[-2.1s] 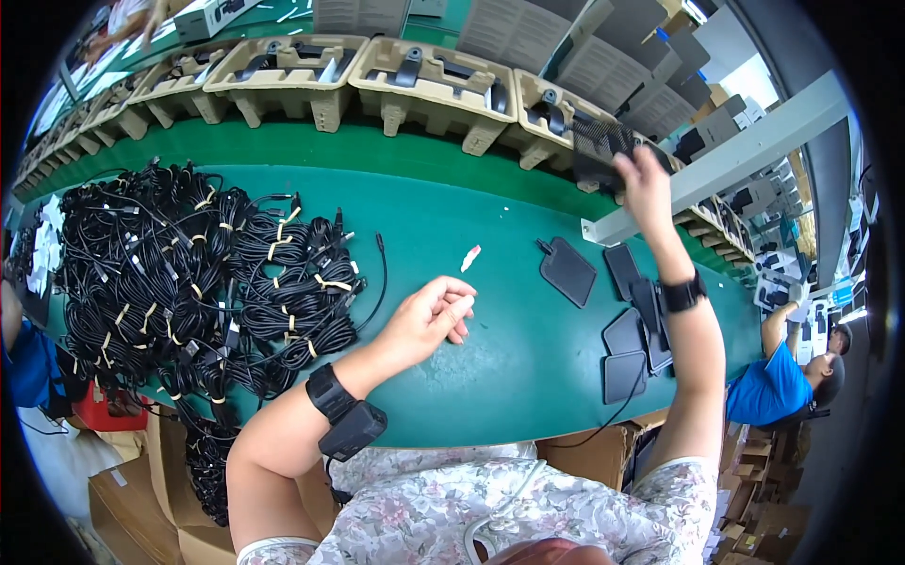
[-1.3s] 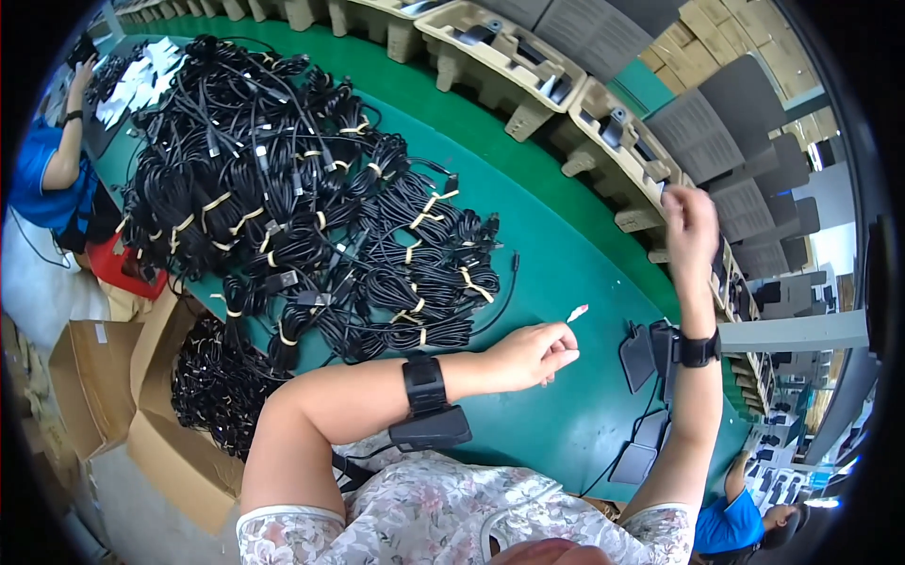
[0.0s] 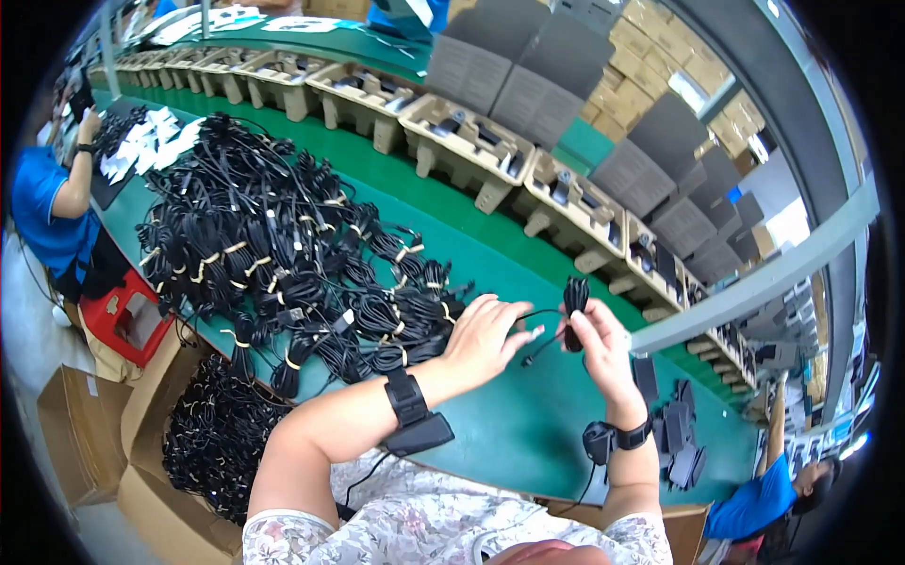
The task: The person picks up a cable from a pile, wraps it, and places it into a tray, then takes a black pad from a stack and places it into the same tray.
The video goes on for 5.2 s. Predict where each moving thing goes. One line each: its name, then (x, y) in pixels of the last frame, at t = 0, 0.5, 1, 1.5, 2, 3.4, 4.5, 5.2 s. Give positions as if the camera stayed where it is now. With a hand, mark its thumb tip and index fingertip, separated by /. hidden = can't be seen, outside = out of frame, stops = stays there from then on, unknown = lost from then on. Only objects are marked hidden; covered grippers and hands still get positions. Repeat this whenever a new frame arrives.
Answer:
black square pad: (603, 363) (603, 363) (603, 363) (603, 363) (603, 363) hidden (658, 232) (659, 259)
coiled black cable: (574, 311) (529, 338) (595, 311) (656, 258) (652, 244) hidden hidden hidden
left hand: (522, 328)/(528, 305) (525, 318)/(537, 332) (536, 339)/(533, 325) (533, 341)/(530, 326) (534, 339)/(532, 327) (538, 373)/(542, 358) (539, 354)/(539, 343) (525, 373)/(524, 364)
right hand: (569, 316)/(564, 311) (530, 345)/(544, 312) (610, 312)/(610, 292) (672, 241)/(677, 244) (654, 241)/(658, 244) (601, 340)/(614, 335) (688, 222)/(687, 218) (532, 226)/(529, 215)

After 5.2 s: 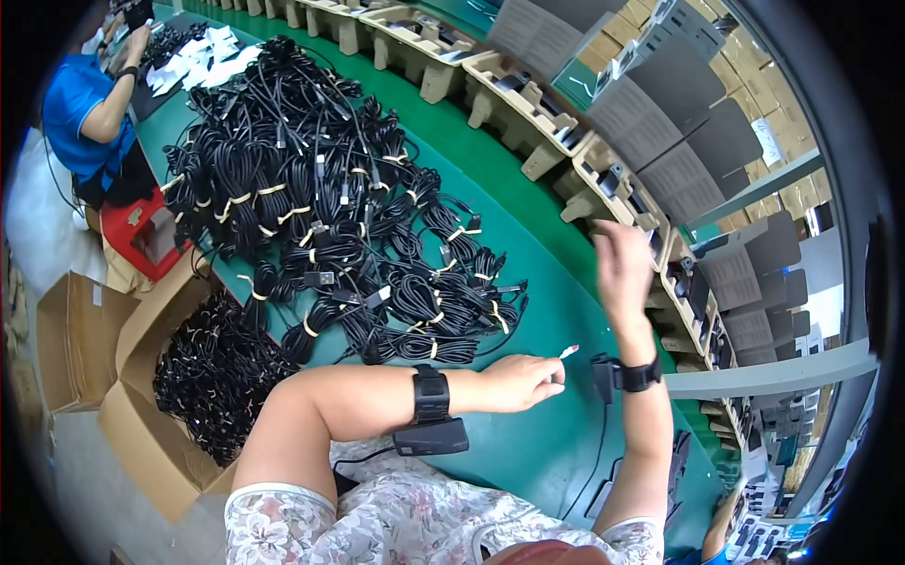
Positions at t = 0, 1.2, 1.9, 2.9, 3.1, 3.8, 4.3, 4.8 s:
coiled black cable: (492, 308) (634, 312) (571, 380) (709, 297) hidden hidden hidden hidden
left hand: (556, 390)/(557, 381) (557, 325)/(581, 299) (575, 367)/(567, 380) (573, 349)/(573, 341) (574, 364)/(573, 356) (567, 366)/(573, 356) (581, 361)/(582, 353) (582, 359)/(583, 353)
right hand: (607, 241)/(607, 228) (624, 327)/(630, 309) (567, 391)/(584, 360) (727, 290)/(727, 294) (716, 286)/(714, 292) (709, 287)/(711, 291) (716, 300)/(717, 295) (684, 413)/(696, 403)

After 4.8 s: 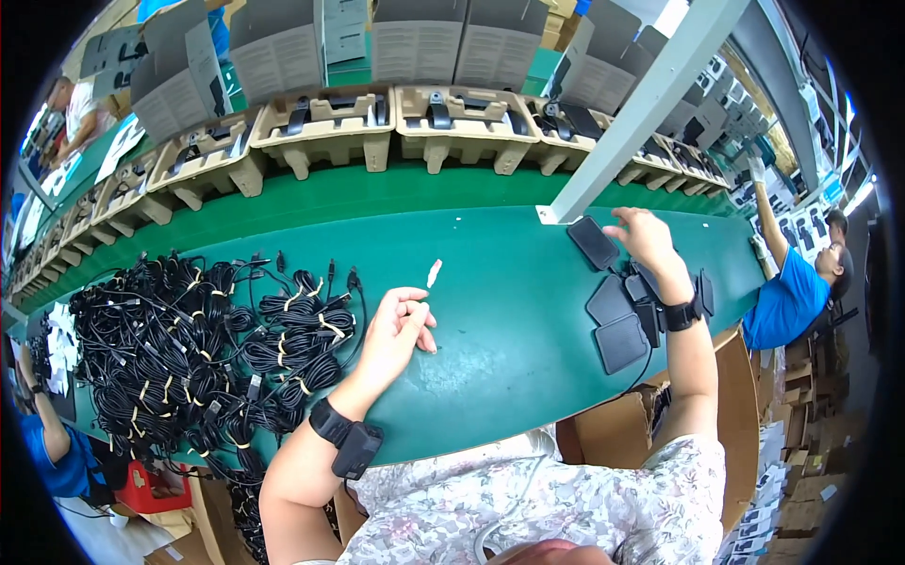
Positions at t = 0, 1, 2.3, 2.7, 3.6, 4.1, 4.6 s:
black square pad: (593, 243) (519, 89) (531, 122) (531, 122) (531, 122) hidden hidden
coiled black cable: (328, 325) (328, 325) (395, 255) (451, 310) (446, 348) (505, 106) hidden
left hand: (422, 307)/(425, 296) (418, 318)/(421, 306) (391, 355)/(379, 334) (413, 351)/(426, 334) (437, 350)/(439, 371) (422, 317)/(425, 305) (418, 318)/(421, 307)
right hand: (607, 235)/(613, 213) (522, 77)/(535, 74) (373, 266)/(376, 265) (439, 326)/(436, 317) (438, 380)/(430, 347) (519, 97)/(527, 89) (506, 89)/(519, 89)

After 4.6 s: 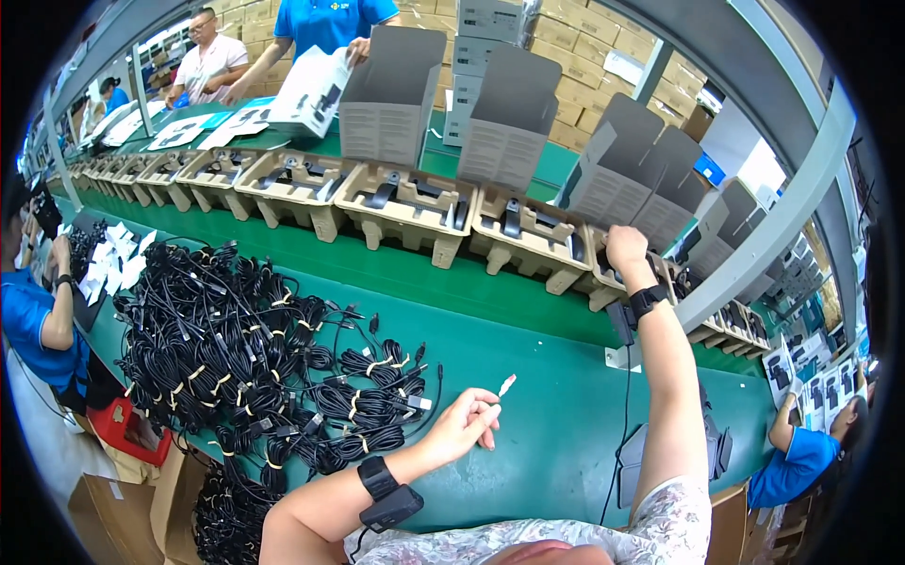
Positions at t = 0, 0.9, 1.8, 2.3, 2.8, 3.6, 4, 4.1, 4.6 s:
black square pad: hidden hidden (620, 459) (615, 234) (594, 226) (609, 248) stops
coiled black cable: (379, 363) (379, 363) (379, 363) (379, 363) (379, 363) (370, 370) (432, 342) (470, 338) (480, 397)
left hand: (495, 411)/(496, 403) (500, 399)/(501, 390) (501, 406)/(503, 400) (495, 414)/(498, 407) (491, 417)/(492, 408) (485, 433)/(486, 432) (495, 457)/(494, 447) (486, 448)/(479, 431) (480, 423)/(495, 409)
right hand: (605, 235)/(615, 237) (606, 241)/(606, 235) (627, 466)/(632, 440) (625, 237)/(631, 239) (600, 219)/(612, 216) (361, 394)/(367, 374) (427, 394)/(431, 373) (465, 389)/(470, 370) (498, 429)/(499, 408)

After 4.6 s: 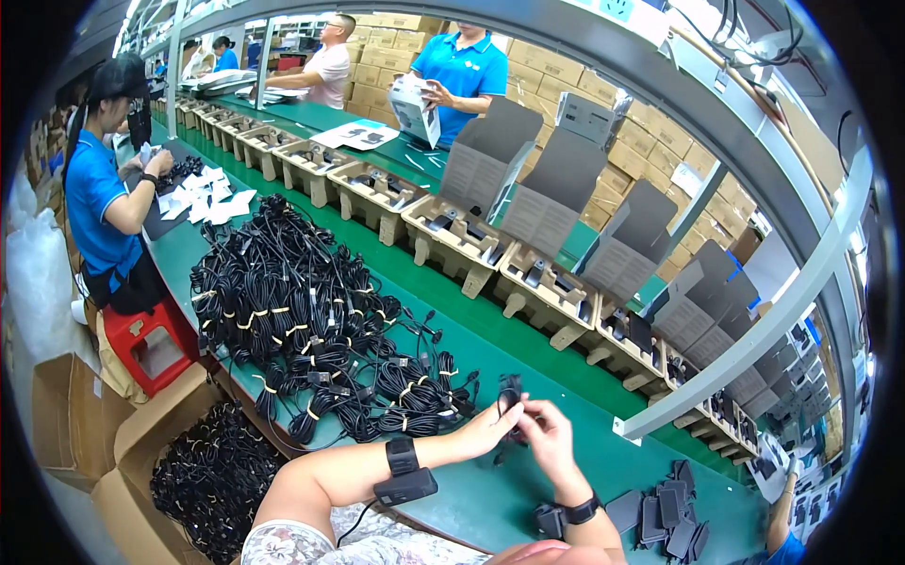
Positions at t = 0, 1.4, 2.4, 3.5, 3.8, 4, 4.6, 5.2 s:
black square pad: (624, 510) (624, 510) (624, 510) (624, 510) (613, 506) (613, 506) (641, 304) (638, 331)
coiled black cable: (509, 410) (542, 390) hidden hidden hidden hidden hidden hidden
left hand: (520, 405)/(529, 404) (520, 393)/(517, 399) (516, 396)/(515, 392) (521, 394)/(522, 390) (522, 402)/(523, 399) (520, 402)/(521, 402) (518, 404)/(520, 405) (510, 416)/(510, 415)
right hand: (528, 419)/(534, 401) (561, 385)/(563, 368) (630, 312)/(632, 315) (644, 395)/(646, 384) (630, 495)/(629, 465) (627, 491)/(627, 469) (639, 303)/(644, 308) (535, 316)/(530, 309)

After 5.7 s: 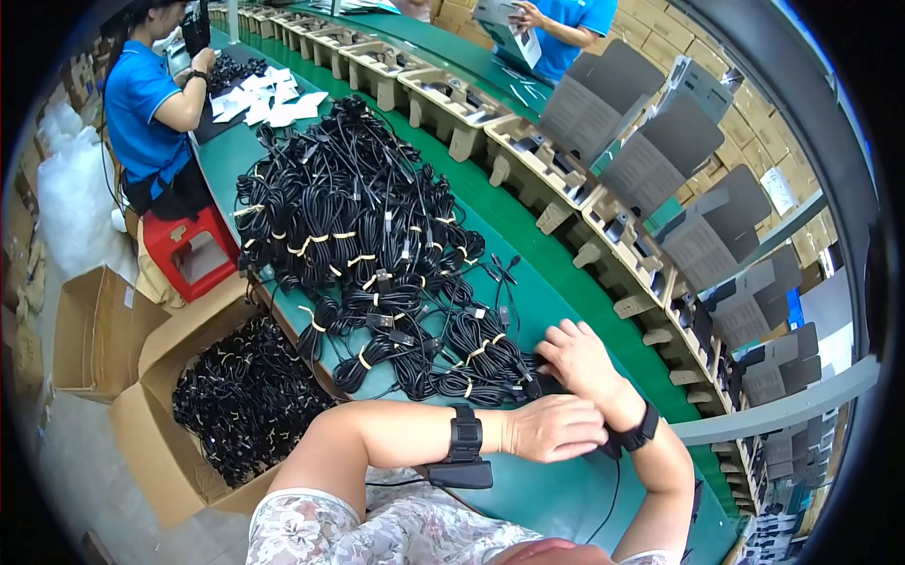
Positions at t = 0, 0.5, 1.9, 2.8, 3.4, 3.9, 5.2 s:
black square pad: hidden hidden hidden hidden (707, 491) (707, 491) (693, 293)
coiled black cable: (540, 376) (639, 373) (719, 321) (716, 319) (715, 318) (721, 340) hidden
left hand: (581, 451)/(593, 437) (583, 390)/(589, 370) (591, 416)/(599, 393) (586, 416)/(594, 397) (598, 416)/(609, 407) (594, 416)/(606, 408) (575, 415)/(587, 408)
right hand: (550, 363)/(545, 354) (637, 383)/(645, 373) (726, 311)/(728, 317) (692, 300)/(698, 299) (706, 325)/(707, 324) (700, 488)/(717, 485) (707, 289)/(708, 297)

